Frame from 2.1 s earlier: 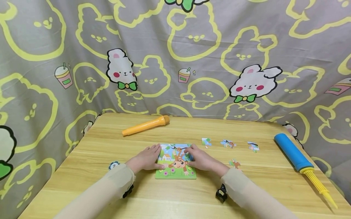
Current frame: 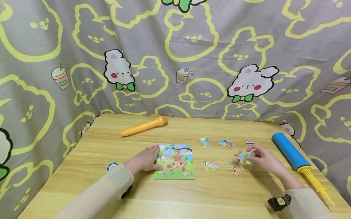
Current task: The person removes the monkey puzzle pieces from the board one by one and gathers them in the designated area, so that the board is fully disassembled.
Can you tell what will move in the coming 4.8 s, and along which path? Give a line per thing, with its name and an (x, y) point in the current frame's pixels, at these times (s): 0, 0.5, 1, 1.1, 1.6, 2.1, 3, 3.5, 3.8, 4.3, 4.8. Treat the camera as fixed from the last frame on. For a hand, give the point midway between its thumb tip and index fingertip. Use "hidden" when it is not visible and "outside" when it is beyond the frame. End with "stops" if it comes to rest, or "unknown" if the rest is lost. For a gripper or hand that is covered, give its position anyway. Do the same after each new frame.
blue and green puzzle piece with part of monkey face: (242, 158) (261, 167) (262, 168) stops
right hand: (248, 156) (264, 165) (266, 166) (266, 166) (252, 157) (208, 155) (163, 168) (163, 169) (163, 170) (164, 166) (168, 163)

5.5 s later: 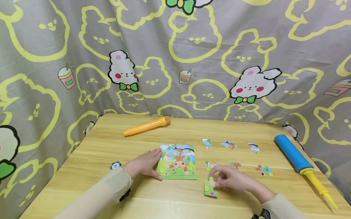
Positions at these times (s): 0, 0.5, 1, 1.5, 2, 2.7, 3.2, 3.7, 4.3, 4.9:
green corner puzzle piece with flowers: (211, 189) (217, 199) stops
green edge puzzle piece with pink flower: (177, 173) (177, 173) (177, 173) (177, 173) (177, 173) (177, 173) (177, 172) (177, 170) (178, 169) (206, 171)
right hand: (213, 183) (219, 194) (217, 190) (196, 174) (181, 169) (180, 172) (180, 172) (181, 170) (183, 166) (211, 167)

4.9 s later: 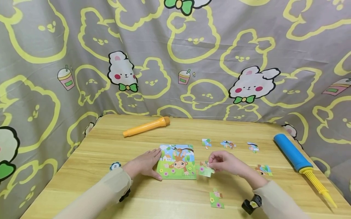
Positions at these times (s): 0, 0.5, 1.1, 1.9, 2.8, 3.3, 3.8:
green edge puzzle piece with pink flower: (206, 170) (237, 190) (247, 201) (247, 202) hidden hidden hidden
right hand: (210, 167) (243, 186) (253, 197) (232, 177) (189, 168) stops

